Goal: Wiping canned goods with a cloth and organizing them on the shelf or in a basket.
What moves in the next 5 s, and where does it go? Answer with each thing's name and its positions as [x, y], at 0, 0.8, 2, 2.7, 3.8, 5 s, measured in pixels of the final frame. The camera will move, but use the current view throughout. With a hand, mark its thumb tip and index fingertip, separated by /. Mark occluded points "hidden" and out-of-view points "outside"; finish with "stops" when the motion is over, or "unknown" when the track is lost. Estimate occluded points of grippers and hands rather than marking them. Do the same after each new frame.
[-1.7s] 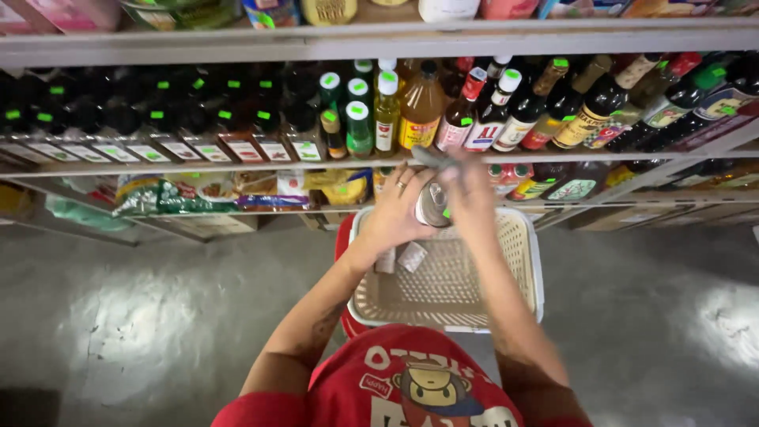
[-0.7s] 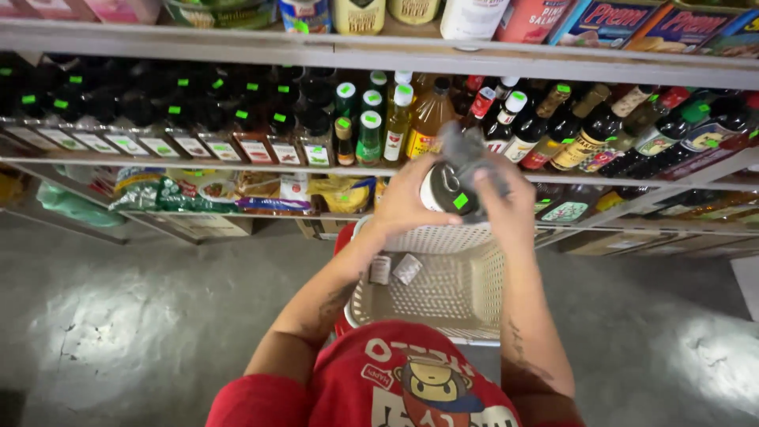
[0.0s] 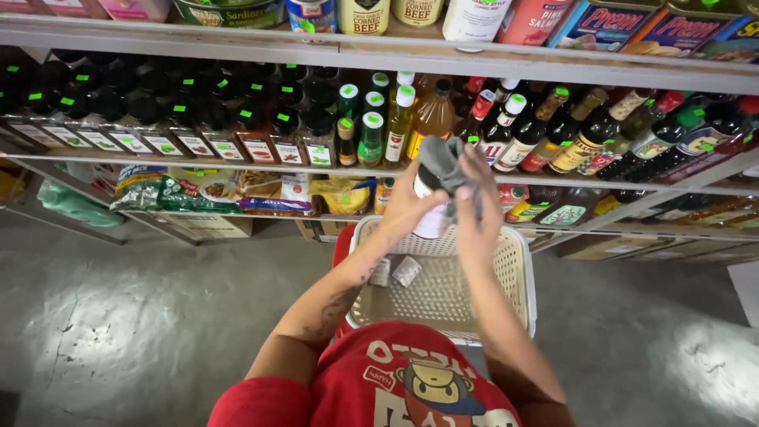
white Delimondo can: [431, 204] [435, 184] [439, 158] [451, 176] [442, 176] [449, 181]
gray cloth: [448, 166] [465, 169] [473, 163] [458, 216] [481, 175] [493, 160]
left hand: [452, 200]/[438, 161] [437, 155]/[430, 148] [466, 176]/[429, 135] [457, 190]/[436, 130] [462, 188]/[439, 131] [460, 219]/[442, 151]
right hand: [462, 183]/[461, 154] [463, 183]/[464, 164] [450, 187]/[470, 162] [482, 181]/[468, 173] [488, 175]/[493, 158] [494, 162]/[500, 169]

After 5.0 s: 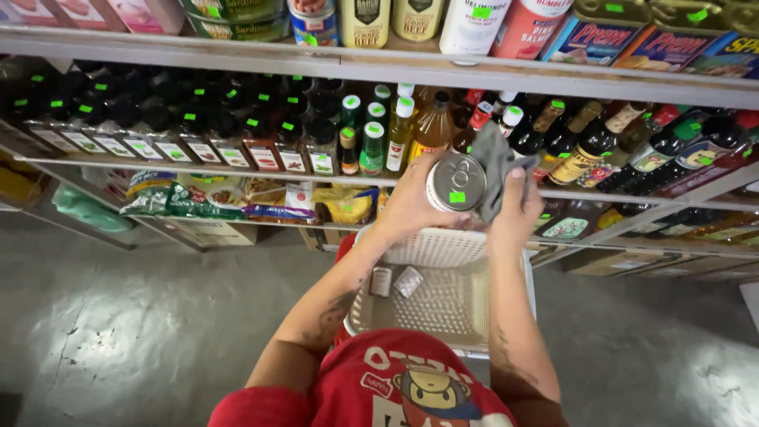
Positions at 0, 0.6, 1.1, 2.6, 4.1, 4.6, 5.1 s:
white Delimondo can: [454, 185] [443, 189] [443, 183] [453, 166] outside outside outside
gray cloth: [498, 166] [465, 159] [471, 195] [456, 216] [447, 66] [442, 73] [441, 66]
left hand: [465, 223]/[447, 156] [460, 218]/[443, 161] [449, 174]/[434, 150] [470, 198]/[433, 136] [442, 16]/outside [424, 5]/outside [419, 11]/outside
right hand: [498, 168]/[505, 175] [469, 170]/[472, 164] [480, 175]/[465, 169] [477, 185]/[479, 178] [443, 23]/outside [433, 32]/outside [432, 19]/[455, 23]

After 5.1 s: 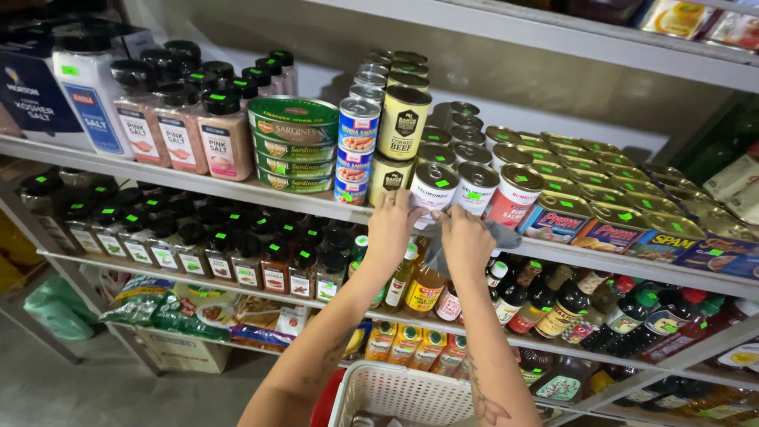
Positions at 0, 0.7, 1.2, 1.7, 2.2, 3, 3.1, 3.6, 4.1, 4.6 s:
white Delimondo can: [432, 191] [434, 191] [434, 192] [439, 188] [439, 184] [439, 186] [438, 187] [486, 270] stops
gray cloth: [441, 247] [445, 256] [448, 266] [451, 267] [448, 264] [449, 264] [448, 265] [430, 286] outside outside
left hand: [428, 213]/[409, 194] [426, 210]/[409, 208] [420, 214]/[416, 202] [418, 214]/[413, 197] [418, 212]/[411, 192] [423, 213]/[416, 203] [421, 214]/[416, 199] [423, 242]/[421, 225] outside outside
right hand: [436, 216]/[451, 220] [436, 218]/[452, 213] [434, 228]/[443, 208] [435, 225]/[440, 209] [433, 221]/[439, 204] [435, 222]/[432, 200] [436, 222]/[432, 199] [429, 245]/[432, 230] outside outside

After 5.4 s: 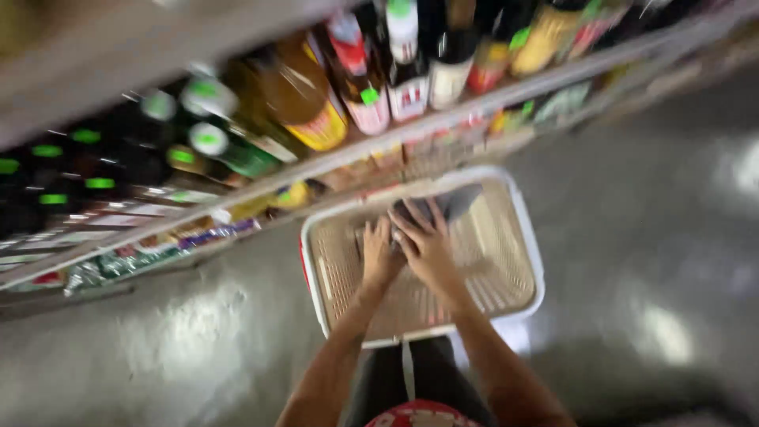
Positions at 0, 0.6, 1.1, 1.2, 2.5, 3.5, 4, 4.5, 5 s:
white Delimondo can: [393, 235] [357, 244] [351, 266] [339, 242] [332, 258] [337, 240] [336, 261] [317, 266] [331, 254]
gray cloth: [415, 215] [379, 226] [410, 248] [383, 264] [399, 231] [399, 218] [355, 200] [379, 256] [395, 216]
left hand: [405, 260]/[393, 220] [329, 233]/[330, 204] [335, 279]/[321, 205] [328, 258]/[310, 203] [311, 285]/[326, 201] [306, 249]/[325, 177] [311, 275]/[322, 191] [249, 280]/[315, 181] [347, 288]/[318, 196]
right hand: [403, 228]/[398, 217] [379, 232]/[376, 191] [407, 223]/[410, 203] [371, 259]/[399, 222] [384, 212]/[376, 186] [396, 188]/[378, 172] [374, 230]/[368, 177] [385, 201]/[367, 198] [389, 176]/[375, 162]

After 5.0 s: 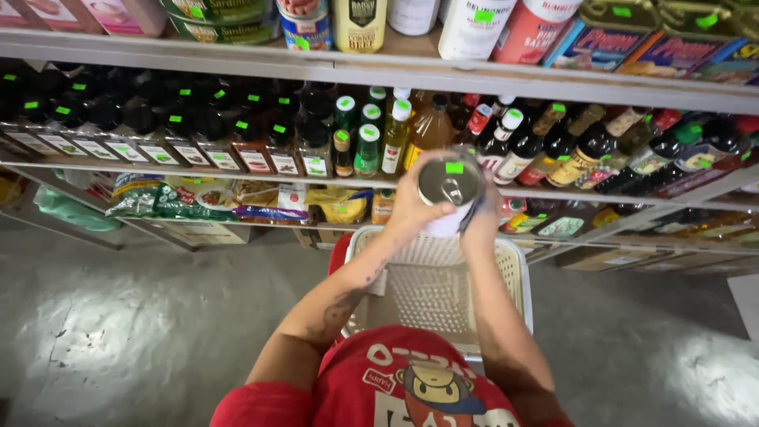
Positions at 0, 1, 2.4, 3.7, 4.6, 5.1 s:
white Delimondo can: [448, 193] [436, 180] [483, 120] outside outside outside
gray cloth: [473, 202] [459, 207] hidden [464, 51] [446, 57] [439, 65]
left hand: [458, 216]/[448, 157] [441, 180]/[440, 135] [484, 177]/[462, 68] [426, 32]/outside [415, 21]/outside [413, 27]/[407, 8]
right hand: [484, 170]/[475, 160] [456, 202]/[470, 185] [450, 155]/[508, 111] [457, 31]/[473, 19] [431, 55]/[452, 23] [428, 79]/[441, 9]

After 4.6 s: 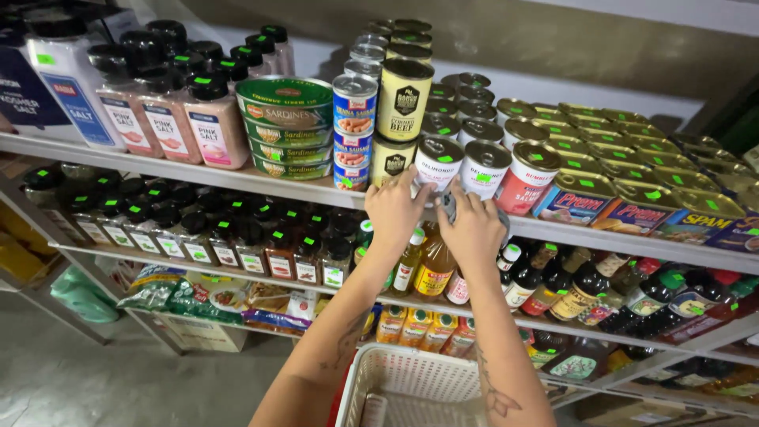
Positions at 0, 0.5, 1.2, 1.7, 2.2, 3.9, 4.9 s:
white Delimondo can: [374, 412] [374, 412] [374, 412] [374, 412] [374, 412] [400, 413] [450, 359]
gray cloth: [451, 209] [446, 214] [448, 217] [459, 244] [461, 249] [423, 420] [499, 338]
left hand: [429, 185]/[414, 170] [427, 190]/[423, 178] [425, 187]/[422, 177] [424, 191]/[421, 177] [426, 186]/[418, 171] [425, 397]/[398, 392] [465, 393]/[446, 333]
right hand: [439, 207]/[455, 187] [436, 222]/[447, 178] [440, 222]/[448, 177] [447, 219]/[446, 176] [449, 217]/[446, 173] [431, 400]/[424, 408] [497, 334]/[497, 323]

